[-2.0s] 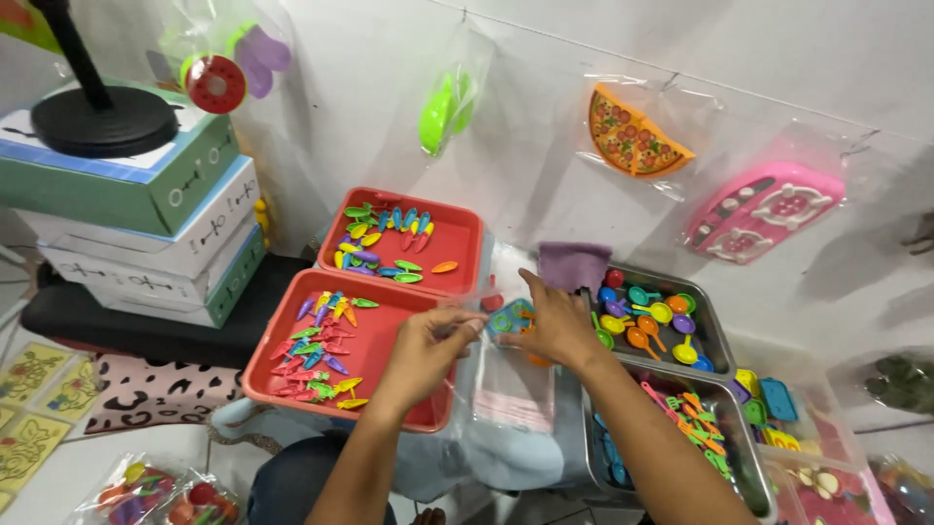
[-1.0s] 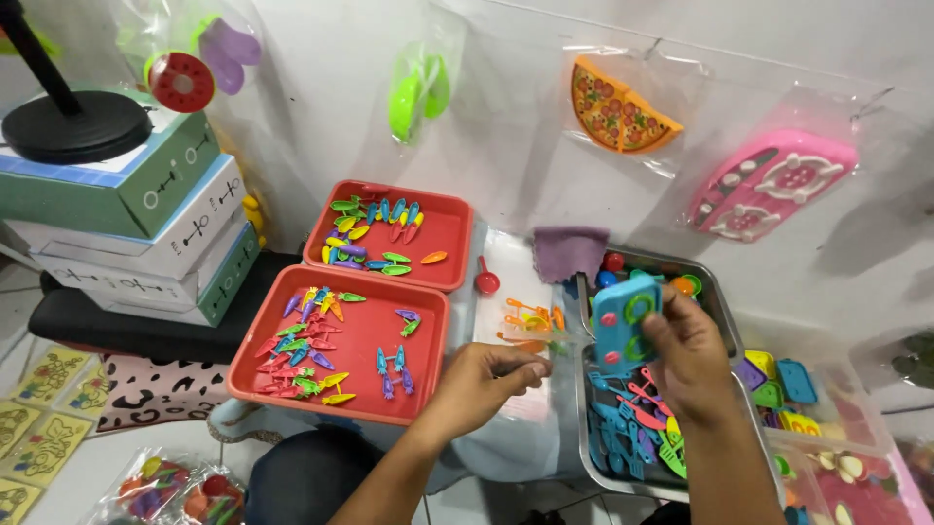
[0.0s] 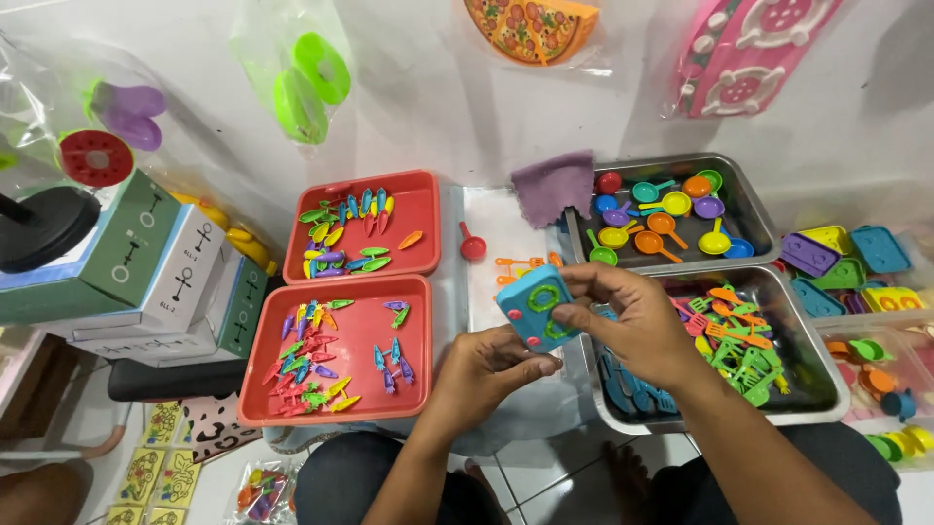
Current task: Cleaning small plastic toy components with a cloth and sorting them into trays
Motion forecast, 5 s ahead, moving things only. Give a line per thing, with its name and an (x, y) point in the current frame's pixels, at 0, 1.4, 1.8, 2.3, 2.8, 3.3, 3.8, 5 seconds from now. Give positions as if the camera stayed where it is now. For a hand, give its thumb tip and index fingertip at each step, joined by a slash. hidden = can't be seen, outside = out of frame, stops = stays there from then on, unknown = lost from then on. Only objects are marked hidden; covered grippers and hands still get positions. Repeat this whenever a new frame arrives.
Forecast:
blue toy stove: (537, 309) (549, 337) (544, 344) (531, 353) (538, 359) (550, 337) (556, 344) (544, 385)
clear plastic bag: (543, 367) (535, 381) (537, 378) (531, 368) (535, 363) (550, 319) (558, 312) (544, 364)
left hand: (548, 367)/(544, 364) (540, 368)/(542, 361) (536, 366)/(543, 356) (536, 360)/(538, 357) (527, 347)/(541, 332) (547, 376)/(552, 357) (548, 376)/(555, 366) (545, 403)/(556, 364)
right hand: (562, 318)/(553, 280) (563, 334)/(554, 305) (556, 344)/(549, 320) (550, 353)/(539, 334) (545, 365)/(528, 346) (570, 336)/(576, 289) (578, 327)/(589, 235) (572, 348)/(565, 335)

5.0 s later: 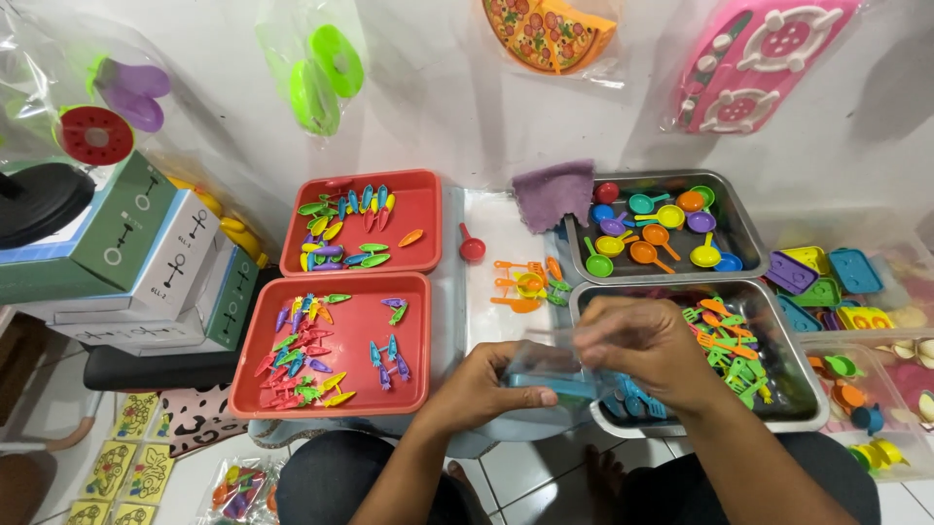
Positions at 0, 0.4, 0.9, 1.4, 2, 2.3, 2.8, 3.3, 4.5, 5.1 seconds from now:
blue toy stove: (550, 386) (538, 374) (540, 340) (544, 357) (545, 352) (534, 351) (533, 339) (521, 371) (474, 384) (444, 384)
clear plastic bag: (552, 365) (539, 335) (541, 259) (565, 267) (533, 272) (523, 276) (512, 278) (491, 309) (460, 323) (433, 332)
left hand: (551, 404)/(562, 366) (530, 346)/(542, 331) (525, 346)/(532, 344) (528, 350)/(542, 345) (522, 346)/(537, 337) (510, 336)/(527, 331) (505, 327)/(516, 318) (472, 314)/(479, 286) (440, 260)/(447, 237) (431, 275)/(439, 255)
right hand: (581, 349)/(576, 337) (563, 348)/(557, 271) (567, 328)/(559, 307) (573, 344)/(565, 338) (563, 337)/(559, 321) (559, 345)/(552, 292) (561, 340)/(554, 307) (549, 383)/(530, 348) (557, 290)/(548, 266) (516, 302)/(506, 269)

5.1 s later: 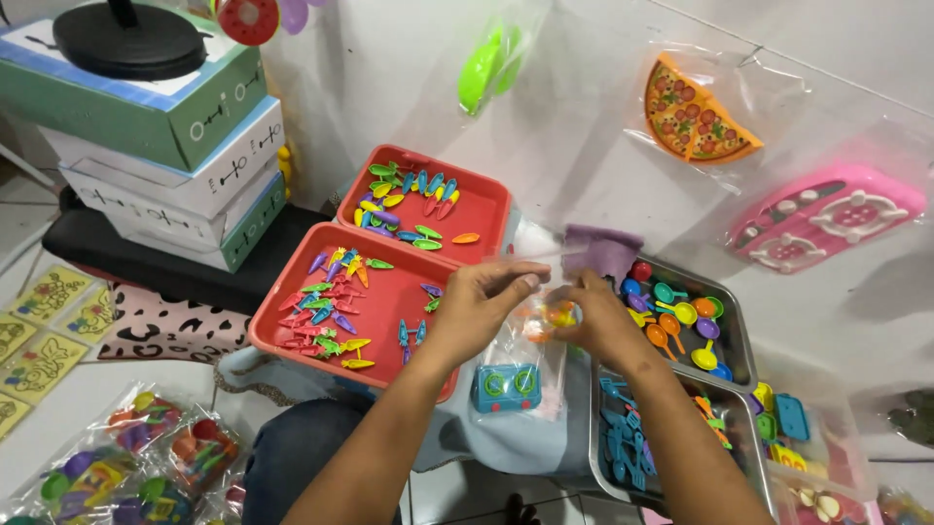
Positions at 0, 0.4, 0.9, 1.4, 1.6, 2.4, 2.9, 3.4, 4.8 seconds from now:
blue toy stove: (506, 386) (503, 392) (505, 391) (500, 384) (504, 390) (508, 392) (547, 399) (576, 411) (555, 411)
clear plastic bag: (512, 335) (513, 335) (516, 336) (510, 333) (511, 339) (523, 341) (569, 367) (609, 393) (599, 397)
orange toy cutlery set: (547, 321) (558, 318) (542, 332) (533, 338) (553, 331) (666, 295) (672, 422) (642, 338) (641, 328)
yellow toy pan: (560, 314) (570, 309) (555, 290) stops
left hand: (532, 285)/(546, 270) (528, 289)/(540, 273) (527, 288)/(539, 274) (527, 287)/(540, 272) (527, 288)/(542, 274) (545, 289)/(547, 270) (601, 344)/(606, 317) (630, 383)/(621, 374) (604, 392)/(615, 350)
right hand: (551, 336)/(550, 303) (573, 332)/(562, 296) (554, 315)/(556, 281) (549, 329)/(537, 289) (545, 327)/(540, 290) (714, 317)/(715, 298) (708, 413)/(716, 394) (700, 364)/(720, 339) (675, 331)/(675, 321)

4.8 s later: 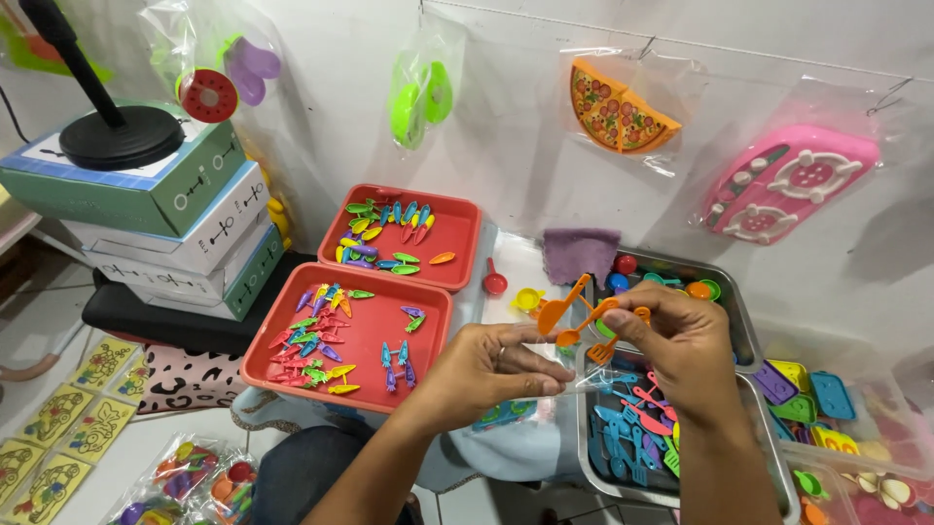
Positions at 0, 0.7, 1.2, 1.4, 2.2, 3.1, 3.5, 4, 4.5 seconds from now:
blue toy stove: (505, 413) (505, 410) (507, 412) (506, 412) (520, 408) (517, 411) (520, 394) (532, 400) (532, 410)
clear plastic bag: (547, 394) (540, 394) (542, 393) (541, 393) (542, 349) (559, 321) (564, 326) (564, 328) (572, 322)
orange toy cutlery set: (585, 321) (574, 320) (570, 320) (566, 331) (557, 338) (571, 319) (572, 330) (576, 321) (567, 349)
left hand: (549, 389)/(561, 346) (550, 378)/(553, 344) (552, 377)/(555, 330) (553, 378)/(559, 332) (559, 382)/(556, 310) (552, 363)/(560, 361) (548, 356)/(553, 357) (550, 383)/(560, 367) (552, 388)/(556, 383)
right hand: (612, 320)/(610, 309) (599, 318)/(596, 314) (594, 317)/(589, 304) (590, 328)/(583, 314) (587, 357)/(585, 336) (618, 309)/(606, 284) (625, 314)/(624, 268) (615, 316)/(614, 303) (599, 336)/(588, 319)

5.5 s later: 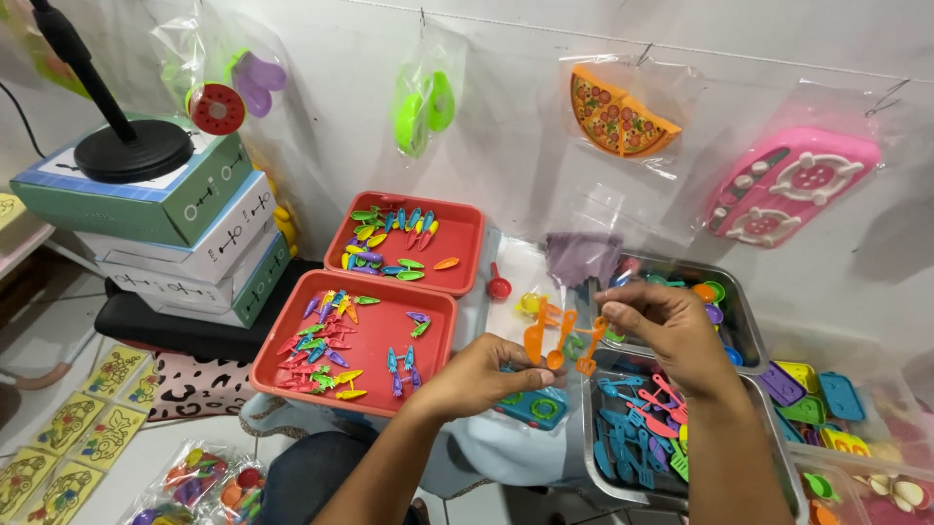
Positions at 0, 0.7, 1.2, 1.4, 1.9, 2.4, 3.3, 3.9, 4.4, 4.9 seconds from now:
blue toy stove: (531, 407) (535, 404) (535, 404) (531, 404) (543, 391) (551, 396) (558, 384) (553, 370) (552, 363) (557, 356)
clear plastic bag: (569, 309) (570, 314) (583, 300) (574, 305) (585, 298) (588, 309) (581, 311) (577, 318) (571, 312) (565, 306)
orange toy cutlery set: (562, 338) (559, 337) (552, 338) (538, 333) (557, 331) (558, 349) (571, 337) (567, 333) (558, 330) hidden
left hand: (548, 385)/(553, 378) (551, 380)/(549, 380) (551, 378)/(552, 372) (550, 375)/(554, 370) (549, 404)/(558, 373) (551, 411)/(554, 392) (544, 406)/(553, 381) (546, 387)/(554, 356) (547, 380)/(554, 343) (551, 385)/(561, 342)
right hand: (608, 306)/(600, 293) (600, 306)/(596, 289) (587, 324)/(590, 303) (579, 331)/(579, 321) (585, 323)/(582, 307) (571, 338)/(571, 318) (611, 298)/(598, 293) (587, 321)/(581, 307) (578, 329)/(578, 319) (579, 317)/(568, 310)

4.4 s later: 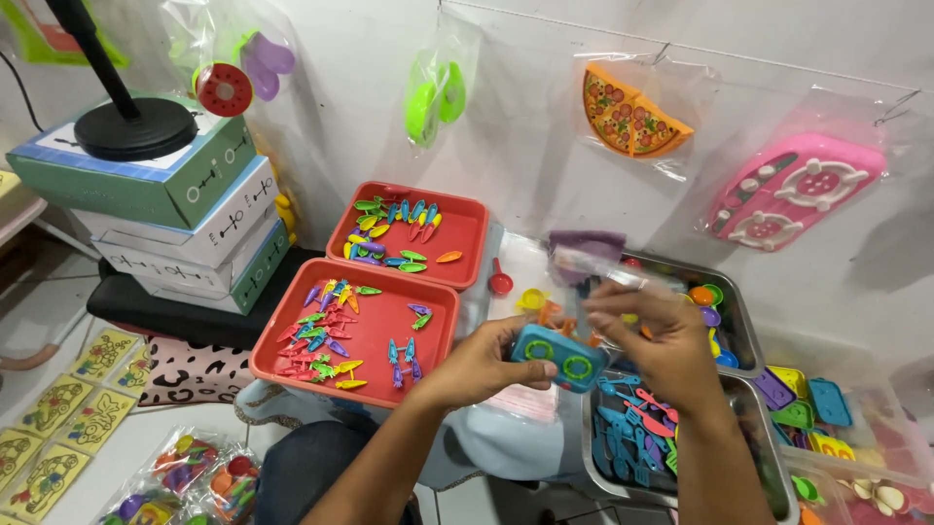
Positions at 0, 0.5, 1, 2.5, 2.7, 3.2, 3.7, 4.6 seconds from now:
blue toy stove: (559, 357) (563, 350) (507, 398) (487, 389) (484, 389) (485, 388) (477, 388) (483, 382)
clear plastic bag: (581, 306) (575, 300) (512, 321) (494, 338) (489, 336) (489, 335) (485, 332) (496, 331)
orange toy cutlery set: (566, 324) hidden hidden (488, 364) (485, 362) stops
yellow toy pan: (531, 299) (531, 299) (531, 299) (531, 299) (531, 299) (531, 295) (565, 267) (485, 319)
left hand: (554, 374)/(561, 338) (558, 379)/(567, 336) (515, 306)/(523, 286) (495, 292)/(500, 280) (494, 291)/(498, 279) (491, 290)/(496, 277) (496, 288)/(500, 274) (498, 287)/(503, 277)
right hand: (588, 323)/(588, 314) (590, 312)/(579, 304) (528, 359)/(515, 344) (568, 349)/(568, 352) (566, 344)/(568, 342) (536, 282)/(535, 275) (578, 270)/(581, 259) (549, 345)/(539, 330)

